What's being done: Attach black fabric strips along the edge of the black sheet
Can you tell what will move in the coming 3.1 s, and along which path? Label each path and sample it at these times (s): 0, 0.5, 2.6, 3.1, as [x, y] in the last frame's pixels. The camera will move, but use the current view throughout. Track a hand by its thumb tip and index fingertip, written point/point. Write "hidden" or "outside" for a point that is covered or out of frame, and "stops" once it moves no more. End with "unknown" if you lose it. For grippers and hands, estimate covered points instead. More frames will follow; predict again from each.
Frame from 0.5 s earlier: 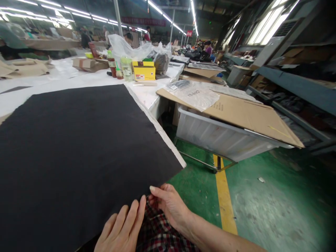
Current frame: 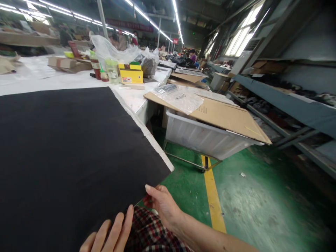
large black fabric sheet with pale backing: [60, 157] [44, 165] [30, 156] [30, 156]
right hand: [147, 186]/[147, 193] [169, 171]/[167, 179] unknown

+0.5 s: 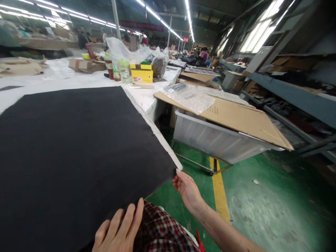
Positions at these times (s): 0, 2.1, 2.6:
large black fabric sheet with pale backing: [71, 154] [61, 146] [61, 146]

